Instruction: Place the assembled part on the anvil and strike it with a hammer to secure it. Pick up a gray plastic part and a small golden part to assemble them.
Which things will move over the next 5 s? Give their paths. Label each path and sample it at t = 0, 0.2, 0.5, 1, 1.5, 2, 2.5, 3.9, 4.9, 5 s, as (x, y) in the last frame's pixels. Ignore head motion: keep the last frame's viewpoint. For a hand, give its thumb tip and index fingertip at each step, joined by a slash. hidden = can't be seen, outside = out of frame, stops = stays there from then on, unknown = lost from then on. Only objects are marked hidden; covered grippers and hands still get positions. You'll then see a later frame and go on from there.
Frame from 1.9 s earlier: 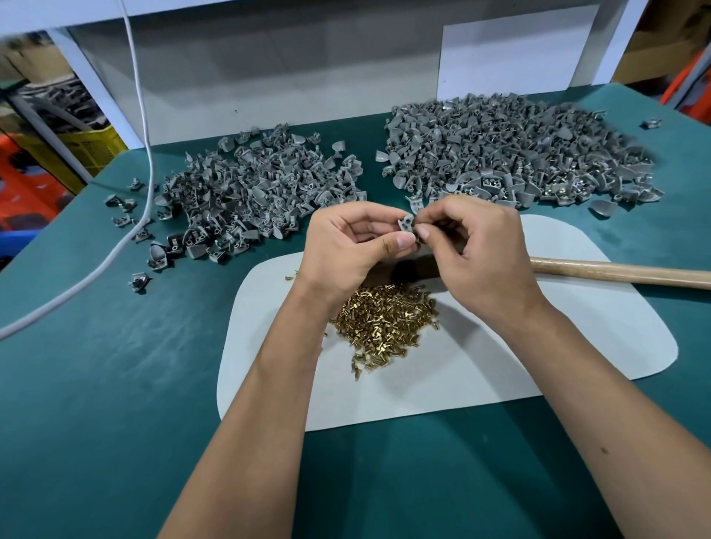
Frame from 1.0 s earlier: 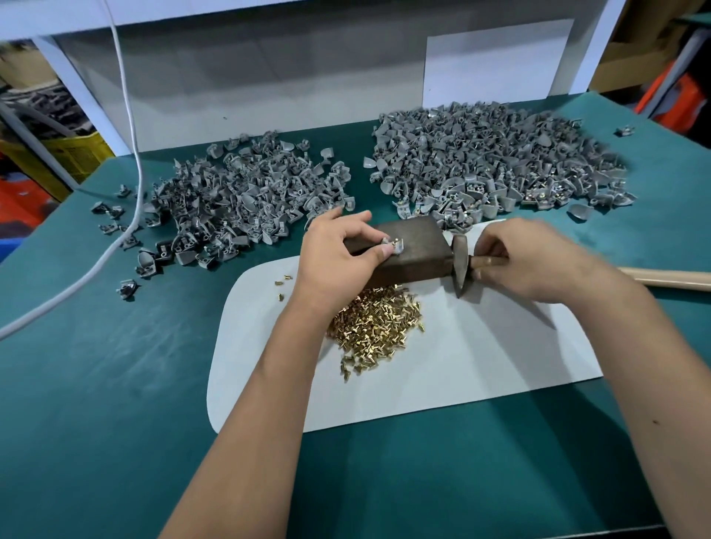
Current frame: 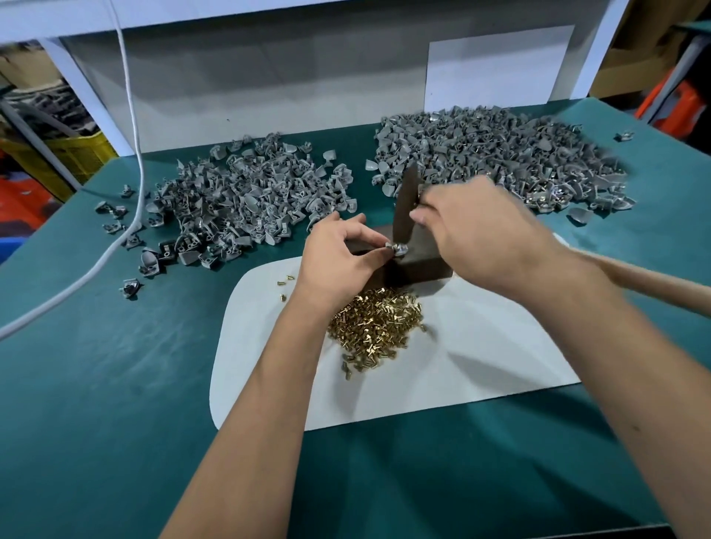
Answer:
wooden-handled hammer: (550, 251) (535, 276) (536, 276) (556, 251) (559, 256) (560, 266) (578, 276) (545, 275) stops
small gray plastic part: hidden hidden hidden hidden hidden hidden hidden hidden (276, 216) (308, 207)
left hand: (387, 253)/(388, 243) (386, 252)/(387, 243) (385, 251)/(386, 242) (387, 252)/(389, 243) (386, 253)/(392, 244) (386, 252)/(391, 243) (386, 248)/(393, 244) (184, 278)/(192, 261) (276, 216)/(274, 212) (307, 212)/(305, 211)
right hand: (412, 203)/(424, 223) (413, 211)/(424, 231) (416, 209)/(426, 227) (426, 184)/(436, 201) (424, 206)/(437, 227) (442, 217)/(452, 228) (462, 238)/(453, 232) (277, 288)/(267, 287) (324, 258)/(321, 253) (337, 253)/(335, 248)

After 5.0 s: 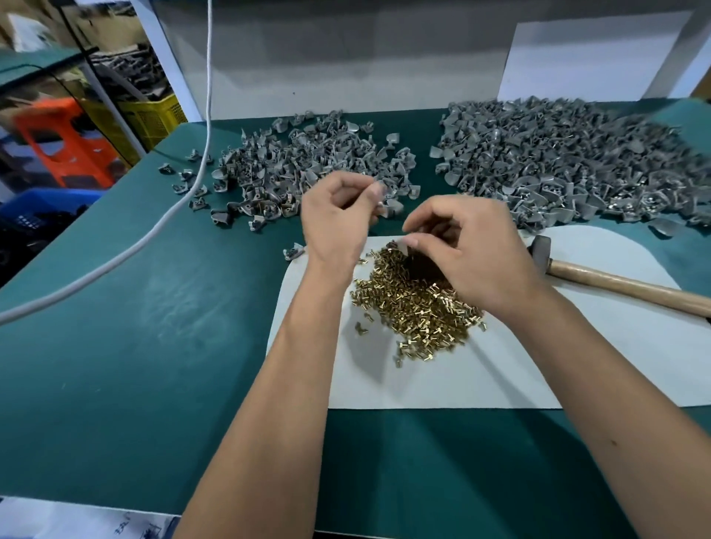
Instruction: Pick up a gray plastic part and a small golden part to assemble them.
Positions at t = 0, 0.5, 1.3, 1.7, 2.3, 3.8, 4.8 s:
small gray plastic part: (378, 187) (451, 205) (472, 215) (471, 213) (473, 206) (473, 224) (470, 219)
left hand: (375, 192)/(374, 190) (440, 220)/(452, 194) (464, 233)/(464, 217) (461, 230)/(468, 214) (468, 224)/(468, 200) (464, 246)/(469, 204) (467, 240)/(468, 214)
right hand: (404, 237)/(404, 231) (470, 218)/(473, 200) (496, 228)/(490, 220) (485, 217)/(492, 206) (492, 208)/(488, 204) (485, 224)/(477, 222) (489, 220)/(485, 220)

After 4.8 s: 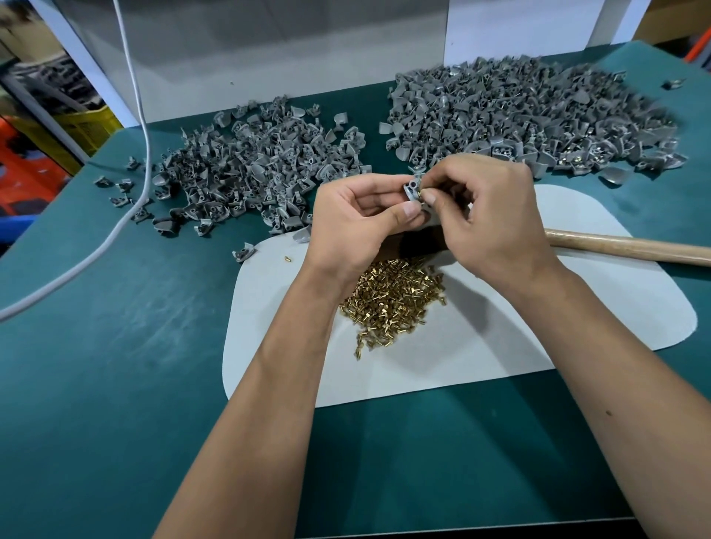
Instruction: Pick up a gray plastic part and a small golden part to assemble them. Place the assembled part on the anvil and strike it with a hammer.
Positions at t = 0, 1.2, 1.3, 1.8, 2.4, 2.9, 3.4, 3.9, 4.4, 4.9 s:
wooden-handled hammer: (600, 244) (600, 244) (600, 244) (630, 207) (590, 209) (581, 207) (596, 213) (571, 247) (591, 219) (619, 232)
small gray plastic part: (414, 193) (417, 212) (414, 212) (416, 214) (417, 215) (417, 214) (416, 214) (412, 219) (415, 215) (415, 212)
left hand: (415, 215)/(412, 189) (415, 219)/(416, 201) (410, 218)/(410, 204) (411, 223)/(410, 210) (407, 222)/(410, 210) (406, 225)/(409, 212) (405, 224)/(410, 213) (406, 224)/(410, 211) stops
right hand: (433, 192)/(429, 192) (471, 188)/(465, 184) (512, 211)/(513, 198) (519, 172)/(520, 174) (450, 180)/(477, 200) (446, 149)/(452, 166) (448, 164)/(474, 189) (435, 181)/(447, 199) (444, 176)/(467, 192) (491, 219)/(486, 208)

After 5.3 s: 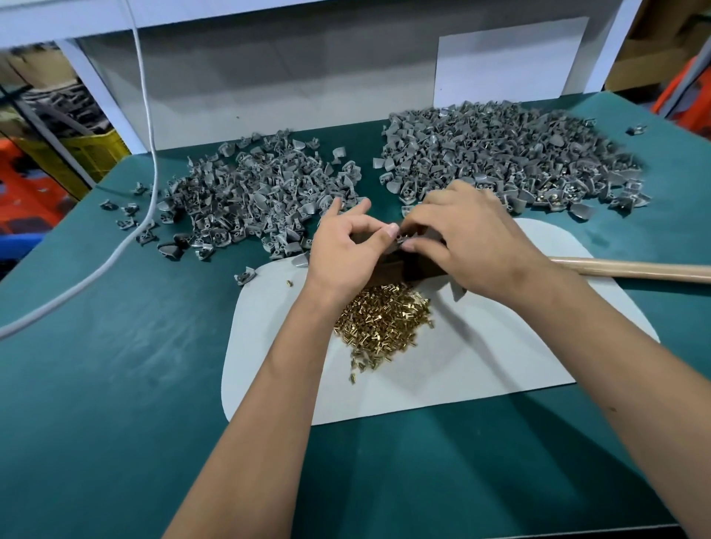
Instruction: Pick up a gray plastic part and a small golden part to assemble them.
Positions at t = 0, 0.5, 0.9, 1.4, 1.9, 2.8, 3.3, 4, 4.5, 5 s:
small gray plastic part: (401, 238) (423, 207) hidden hidden hidden hidden hidden hidden hidden hidden
small gray plastic part: (246, 276) hidden hidden hidden (355, 208) (406, 229) (409, 230) (395, 229) stops
left hand: (392, 231)/(399, 238) (251, 260)/(250, 253) (243, 271)/(249, 258) (246, 236)/(252, 218) (356, 206)/(364, 203) (396, 237)/(402, 218) (401, 241)/(409, 229) (387, 232)/(393, 219) (397, 237)/(393, 210) (396, 245)/(391, 222)
right hand: (400, 238)/(402, 231) (413, 201)/(450, 213) (304, 269)/(312, 261) (301, 274)/(296, 273) (412, 236)/(405, 230) (412, 232)/(432, 203) (424, 236)/(423, 209) (412, 227)/(407, 220) (410, 222)/(407, 220) (408, 228)/(403, 225)

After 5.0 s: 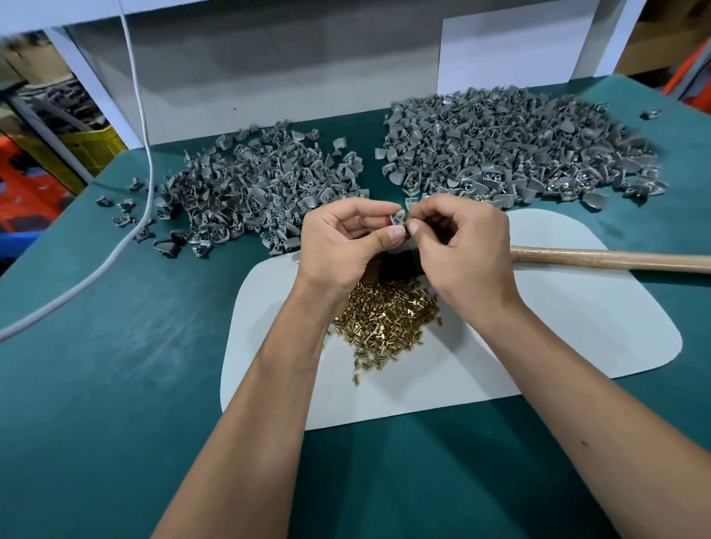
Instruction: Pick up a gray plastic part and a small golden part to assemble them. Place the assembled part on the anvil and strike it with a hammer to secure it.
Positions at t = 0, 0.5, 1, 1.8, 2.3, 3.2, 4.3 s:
wooden-handled hammer: (583, 258) (583, 258) (593, 260) (562, 233) (568, 229) (579, 233) (617, 260)
small gray plastic part: (399, 219) (403, 218) (408, 237) stops
left hand: (401, 239)/(395, 214) (408, 238)/(399, 216) (398, 241)/(399, 235) (400, 243)/(401, 235) (399, 245)/(399, 238) (397, 244)/(399, 236) (398, 239)/(404, 239)
right hand: (413, 221)/(407, 218) (416, 219)/(409, 216) (488, 270)/(491, 252) (437, 170)/(444, 192) (422, 186)/(435, 202) (424, 193)/(439, 211) (493, 252)/(494, 252)

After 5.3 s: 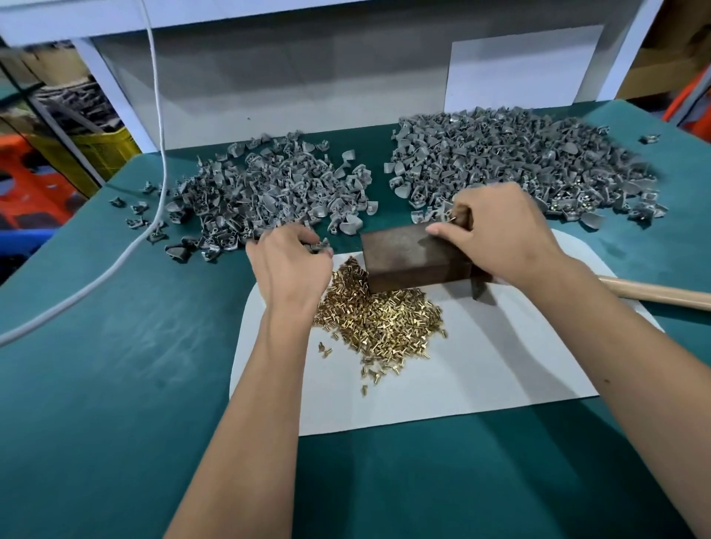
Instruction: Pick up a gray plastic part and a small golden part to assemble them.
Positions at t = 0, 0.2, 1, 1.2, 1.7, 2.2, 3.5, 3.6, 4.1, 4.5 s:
small gray plastic part: (318, 246) (319, 246) (270, 228) (271, 225) (387, 224) (413, 233) (402, 235) (403, 233) (423, 224) (423, 226)
tiny golden rivet: hidden hidden hidden hidden (420, 221) (420, 235) (411, 236) (411, 235) (430, 224) (429, 228)
left hand: (325, 247)/(323, 240) (313, 259)/(322, 246) (271, 230)/(262, 230) (278, 226)/(263, 227) (401, 242)/(383, 215) (430, 258)/(411, 228) (414, 259)/(400, 230) (413, 259)/(399, 228) (420, 253)/(407, 217) (424, 248)/(414, 226)
right hand: (425, 226)/(464, 232) (452, 212)/(465, 204) (304, 311)/(299, 310) (318, 299)/(313, 303) (432, 219)/(424, 214) (427, 234)/(418, 226) (424, 236)/(416, 227) (423, 236)/(418, 228) (443, 219)/(440, 221) (439, 223)/(437, 224)

